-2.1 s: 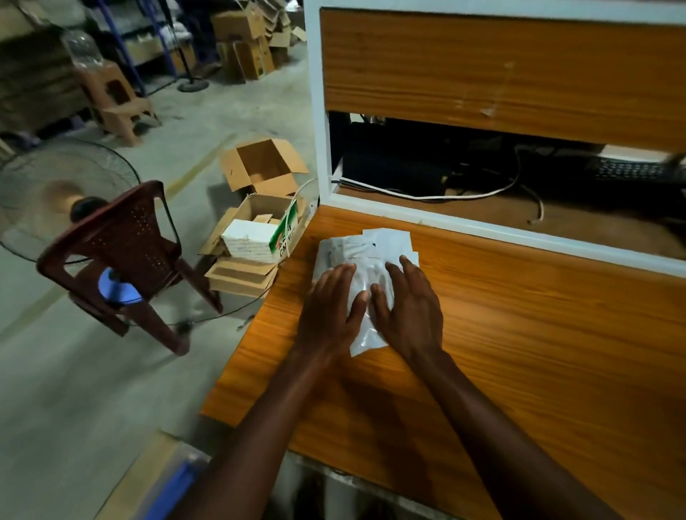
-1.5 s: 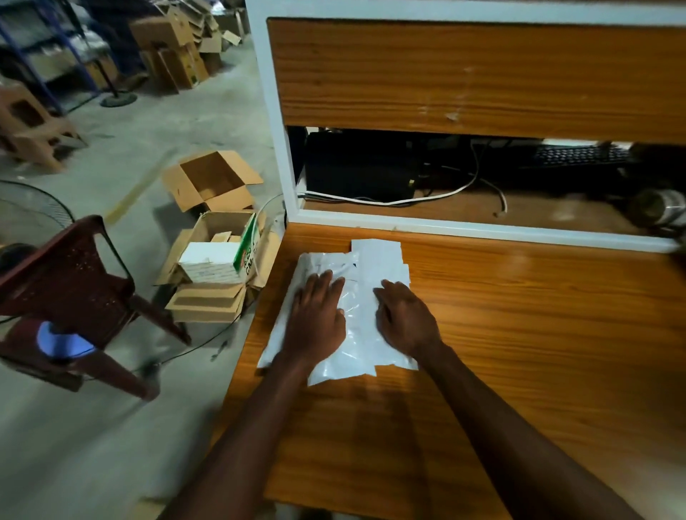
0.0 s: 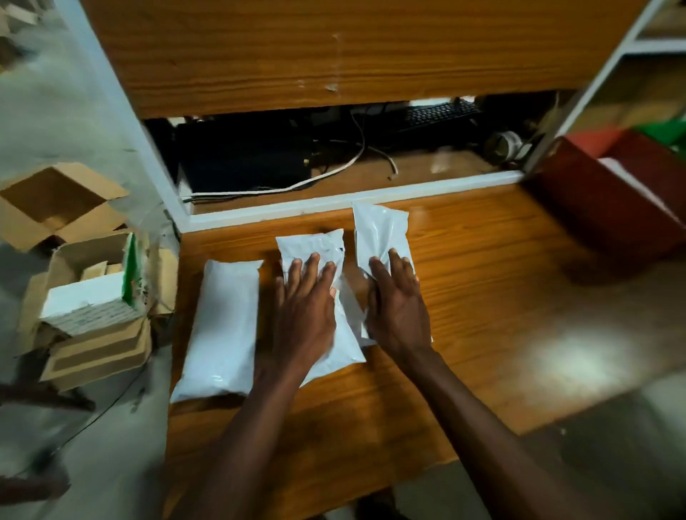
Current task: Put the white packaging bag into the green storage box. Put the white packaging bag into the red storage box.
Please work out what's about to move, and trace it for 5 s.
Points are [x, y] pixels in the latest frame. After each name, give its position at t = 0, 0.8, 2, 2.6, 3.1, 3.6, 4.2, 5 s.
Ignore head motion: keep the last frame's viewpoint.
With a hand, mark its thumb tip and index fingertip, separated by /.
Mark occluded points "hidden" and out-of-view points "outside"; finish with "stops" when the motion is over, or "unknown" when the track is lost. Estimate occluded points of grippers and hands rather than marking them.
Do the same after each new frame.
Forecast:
white packaging bag: [319, 306] [602, 389] outside outside [675, 161] [652, 175] [650, 182] outside
white packaging bag: [388, 273] outside outside outside outside [676, 173] [669, 181] outside
left hand: [332, 290]/[330, 262] [645, 386]/[641, 354] outside outside outside/[677, 137] [671, 162]/[657, 145] [670, 169]/[652, 151] outside
right hand: [371, 289]/[373, 265] outside outside outside outside [671, 164]/[660, 149] [669, 178]/[655, 164] outside

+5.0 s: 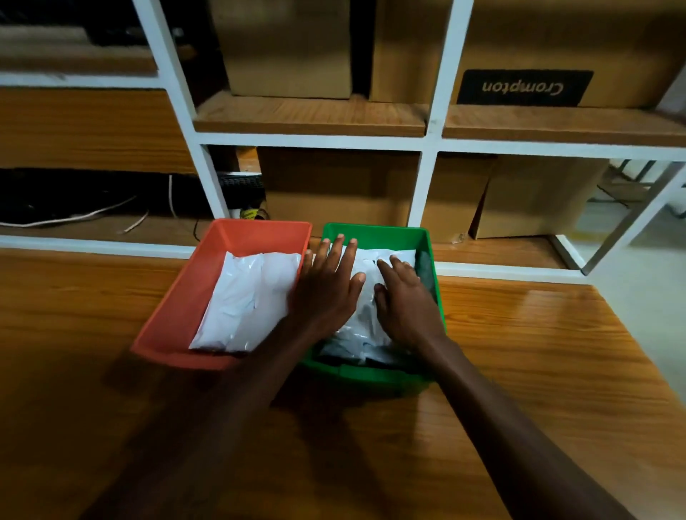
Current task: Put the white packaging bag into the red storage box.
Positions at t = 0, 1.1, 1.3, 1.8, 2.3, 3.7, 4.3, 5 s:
left hand: [361, 275]/[351, 245] outside outside outside outside outside outside outside
right hand: [379, 285]/[382, 258] outside outside outside outside outside outside outside

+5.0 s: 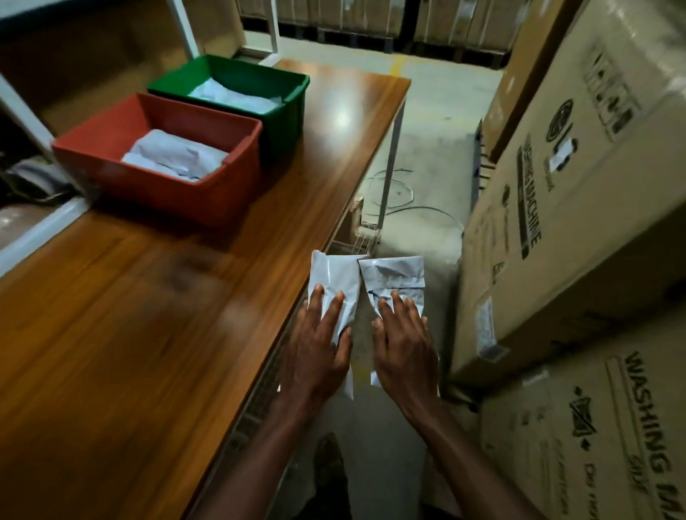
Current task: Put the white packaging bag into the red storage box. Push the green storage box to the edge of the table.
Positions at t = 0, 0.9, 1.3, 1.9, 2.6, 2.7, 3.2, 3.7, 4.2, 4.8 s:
white packaging bag: [325, 324] [246, 118] [156, 112] [161, 170] [162, 184] [163, 184] [164, 168] stops
white packaging bag: [399, 321] [289, 107] [195, 94] [191, 147] [191, 160] [192, 164] [187, 144] stops
left hand: [348, 329]/[338, 292] [261, 117]/[232, 96] [168, 104]/[128, 89] [172, 148]/[143, 149] [166, 164]/[135, 154] [165, 162]/[135, 153] [157, 122]/[128, 125] [215, 97]/[182, 91] [283, 94]/[255, 89] [245, 63]/[211, 68]
right hand: [382, 322]/[381, 301] [282, 108]/[272, 98] [181, 88]/[169, 87] [167, 137]/[178, 155] [165, 149]/[156, 148] [167, 159]/[157, 148] [165, 134]/[150, 123] [220, 93]/[208, 90] [285, 86]/[277, 82] [271, 50]/[262, 43]

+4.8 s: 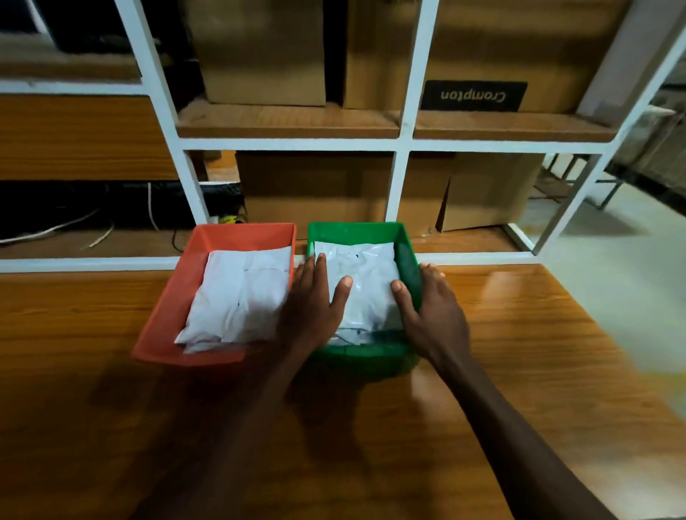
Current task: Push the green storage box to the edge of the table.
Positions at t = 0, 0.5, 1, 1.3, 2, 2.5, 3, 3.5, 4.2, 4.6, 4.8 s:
green storage box: [360, 295] [360, 295] [373, 296] [375, 295] [402, 298] [469, 299] [532, 297] [541, 295] [535, 294] [540, 294] [537, 286]
left hand: [345, 278]/[322, 255] [332, 260]/[309, 253] [321, 268]/[317, 274] [320, 268]/[307, 265] [346, 269]/[352, 285] [424, 268]/[432, 287] [501, 266]/[507, 283] [520, 264]/[513, 280] [526, 263]/[522, 278] [545, 254]/[539, 266] [560, 264]/[529, 252]
right hand: [397, 283]/[420, 264] [407, 272]/[416, 277] [428, 273]/[415, 295] [432, 276]/[415, 290] [463, 278]/[448, 294] [544, 281]/[523, 298] [623, 276]/[607, 292] [642, 273]/[621, 289] [643, 272]/[617, 288] [653, 265]/[637, 262] [644, 267]/[639, 252]

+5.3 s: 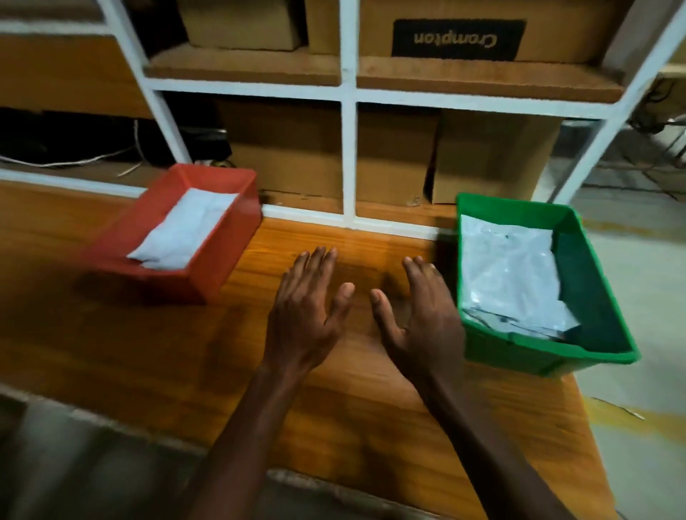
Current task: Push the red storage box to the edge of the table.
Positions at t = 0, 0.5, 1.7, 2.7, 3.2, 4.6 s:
red storage box: [180, 233] [180, 233] [222, 241] [228, 246] [274, 256] [373, 266]
left hand: [346, 283]/[333, 248] [153, 285]/[151, 251] [121, 194]/[130, 185] [141, 195]/[164, 214] [198, 215]/[211, 231] [318, 227]/[332, 241]
right hand: [377, 290]/[407, 260] [174, 280]/[227, 254] [194, 203]/[212, 231] [229, 210]/[227, 238] [293, 226]/[290, 249] [425, 239]/[417, 269]

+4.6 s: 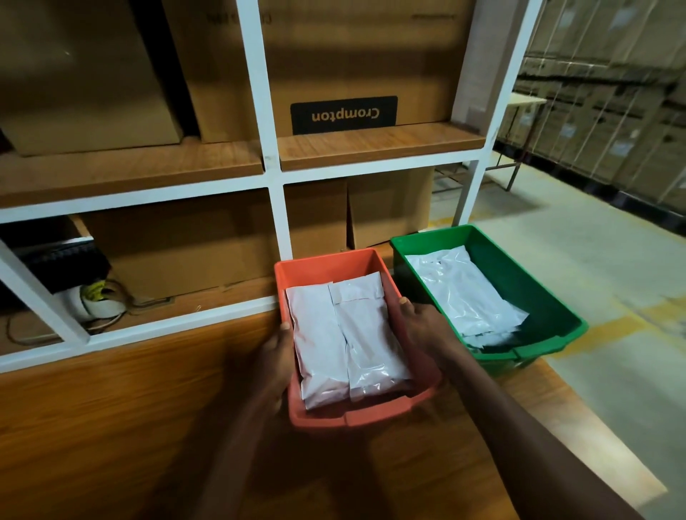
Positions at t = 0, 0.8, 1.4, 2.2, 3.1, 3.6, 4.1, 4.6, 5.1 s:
red storage box: [352, 338] [351, 332] [351, 332] [351, 332] [375, 328] [378, 323] [376, 321] [385, 319] [385, 319]
left hand: [286, 324]/[303, 331] [324, 372]/[281, 337] [404, 409]/[327, 369] [408, 404]/[356, 362] [411, 408]/[331, 355] [411, 394]/[332, 345] [411, 392]/[335, 340] [499, 378]/[436, 329] [520, 353]/[455, 314]
right hand: [400, 294]/[399, 325] [437, 338]/[452, 320] [464, 366]/[476, 327] [465, 369]/[467, 330] [418, 400]/[431, 343] [418, 388]/[427, 335] [418, 385]/[427, 333] [502, 366]/[516, 320] [549, 342]/[559, 295]

